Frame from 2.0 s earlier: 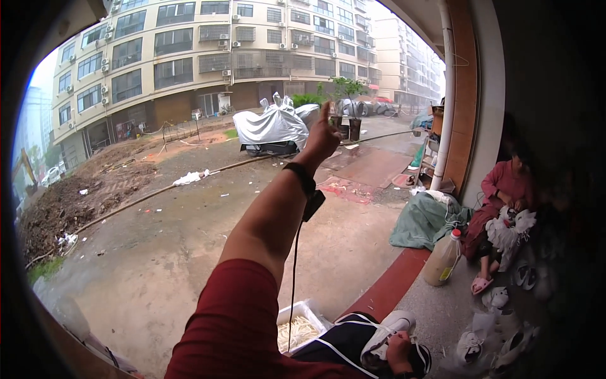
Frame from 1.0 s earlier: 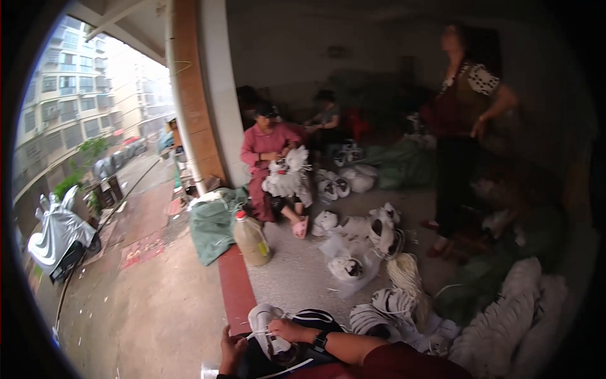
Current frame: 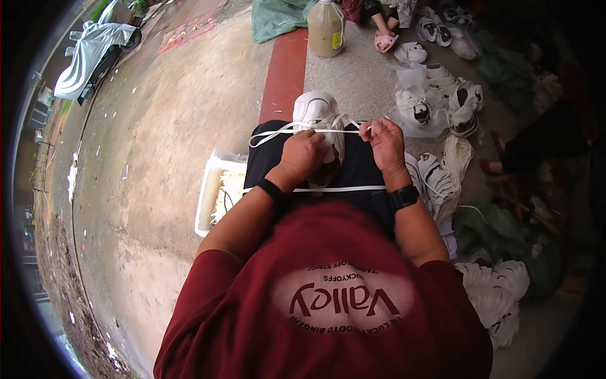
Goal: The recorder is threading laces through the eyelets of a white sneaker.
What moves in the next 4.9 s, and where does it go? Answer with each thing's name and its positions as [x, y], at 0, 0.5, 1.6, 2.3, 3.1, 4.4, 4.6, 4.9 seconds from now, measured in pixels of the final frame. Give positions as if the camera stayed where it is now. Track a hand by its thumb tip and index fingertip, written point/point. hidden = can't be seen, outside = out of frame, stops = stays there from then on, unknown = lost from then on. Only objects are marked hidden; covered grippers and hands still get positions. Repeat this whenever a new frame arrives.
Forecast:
white shoelace: [329, 128] [328, 123] [317, 129] [321, 130] [319, 127] stops
left hand: [326, 147]/[321, 141] [327, 134]/[324, 133] [263, 150]/[261, 152] [281, 138]/[283, 123] [311, 127]/[310, 132] [281, 120]/[278, 122] [273, 125]/[268, 126] [318, 145]/[314, 127]
right hand: [375, 121]/[372, 129] [364, 119]/[363, 130] [373, 152]/[381, 153] [344, 125]/[345, 125] [330, 126]/[335, 128] [367, 124]/[370, 123] [375, 132]/[379, 131] [332, 142]/[334, 128]

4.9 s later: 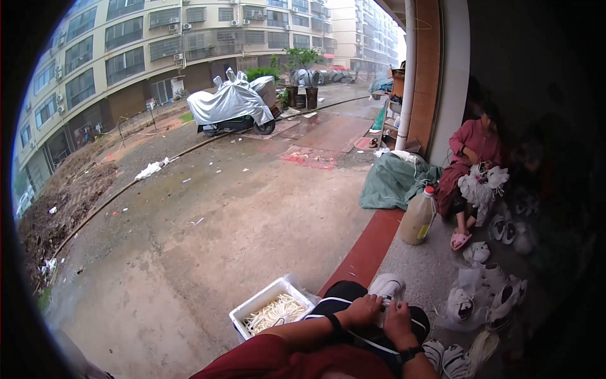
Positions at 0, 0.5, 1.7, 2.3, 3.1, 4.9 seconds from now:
left hand: [376, 313]/[380, 299] [379, 307]/[382, 298] [281, 281]/[282, 280] [248, 303]/[246, 305] [377, 290]/[379, 291] [380, 299]/[373, 297]
right hand: [387, 315]/[394, 305] [392, 306]/[393, 300] [458, 353]/[456, 357] outside [399, 302]/[402, 306] [389, 304]/[384, 298]

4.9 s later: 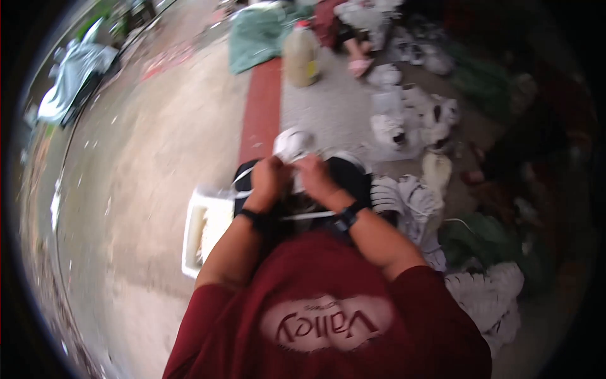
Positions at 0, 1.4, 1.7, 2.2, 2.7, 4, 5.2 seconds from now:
white shoelace: [296, 161] [296, 159] [301, 163] [293, 162] [301, 162] [310, 161] [291, 162]
left hand: [291, 165]/[282, 166] [296, 173]/[293, 169] [294, 183]/[294, 183] [292, 182]/[291, 176] [294, 176]/[290, 176] [296, 170]/[294, 168] [252, 142]/[256, 146]
right hand: [304, 167]/[295, 163] [308, 161]/[309, 156] [318, 174]/[314, 169] [302, 175]/[301, 174] [313, 170]/[311, 172] [328, 170]/[325, 173] [308, 166]/[308, 169]

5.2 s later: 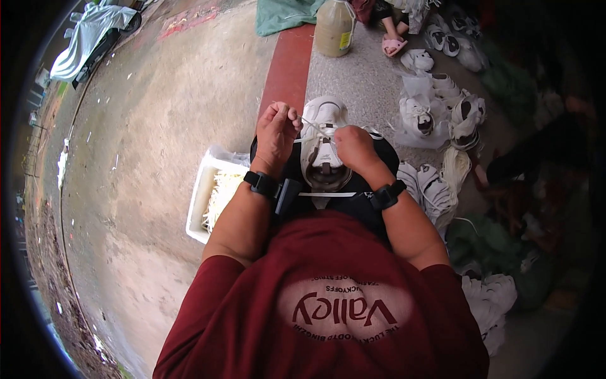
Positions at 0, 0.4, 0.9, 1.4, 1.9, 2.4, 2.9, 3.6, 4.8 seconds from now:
left hand: [284, 105]/[287, 110] [299, 115]/[296, 111] [314, 159]/[315, 147] [321, 145]/[319, 141] [307, 120]/[311, 126] [199, 156]/[196, 154] [312, 136]/[307, 131] [321, 133]/[323, 137] [317, 123]/[314, 124]
right hand: [338, 140]/[338, 143] [334, 140]/[335, 141] [339, 144]/[338, 143] [332, 142]/[334, 141] [343, 129]/[341, 129] [418, 172]/[420, 172] [346, 134]/[346, 133] [346, 139]/[348, 142] [350, 130]/[356, 129]

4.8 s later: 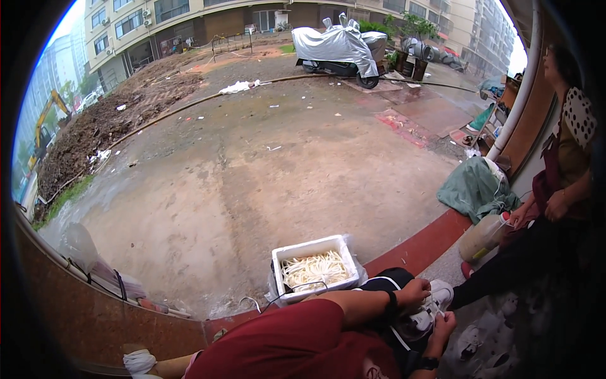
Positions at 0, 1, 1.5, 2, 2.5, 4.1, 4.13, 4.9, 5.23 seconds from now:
left hand: [428, 294]/[426, 293] [423, 294]/[423, 294] [425, 300]/[422, 303] [419, 297]/[414, 300] [422, 301]/[416, 301] [417, 306]/[416, 303] [417, 306]/[415, 302] [416, 299]/[415, 296] [422, 297]/[420, 297]
right hand: [437, 314]/[441, 317] [434, 315]/[436, 316] [439, 309]/[433, 312] [434, 315]/[433, 319] [445, 334]/[451, 330] [434, 327]/[436, 323] [435, 327]/[436, 325] [444, 316]/[442, 316] [435, 321]/[438, 321]

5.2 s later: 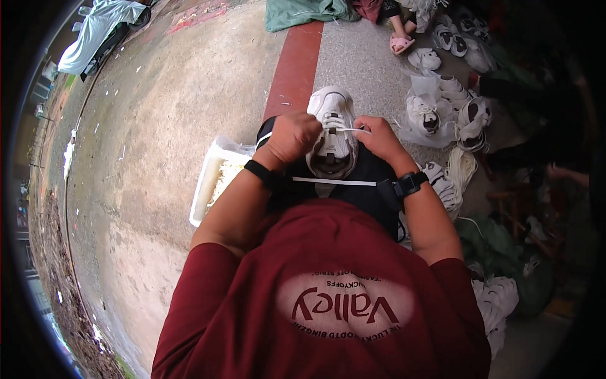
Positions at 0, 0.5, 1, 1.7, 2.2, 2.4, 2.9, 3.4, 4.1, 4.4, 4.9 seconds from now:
white sneaker: [331, 133] [332, 122] [336, 128] [337, 121] [329, 126] [333, 131] [332, 131] [333, 130] [324, 124] [338, 134] [334, 129]
white shoelace: [334, 126] [336, 119] [340, 120] [338, 117] [330, 120] [334, 124] [333, 124] [333, 120] [326, 116] [338, 129] [334, 117]
left hand: [314, 125]/[310, 127] [324, 146]/[319, 127] [324, 139]/[321, 128] [328, 140]/[325, 127] [313, 140]/[310, 125] [316, 144]/[315, 131] [318, 144]/[327, 132] [305, 125]/[305, 125] [309, 129]/[304, 126] [325, 139]/[322, 135] [319, 128]/[315, 127]
right hand: [356, 131]/[360, 128] [349, 129]/[351, 121] [357, 130]/[361, 127] [351, 124]/[355, 123] [344, 131]/[342, 133] [349, 137]/[345, 138] [349, 145]/[345, 143] [358, 127]/[354, 125] [339, 128]/[335, 119] [350, 137]/[350, 134] [348, 129]/[350, 129]

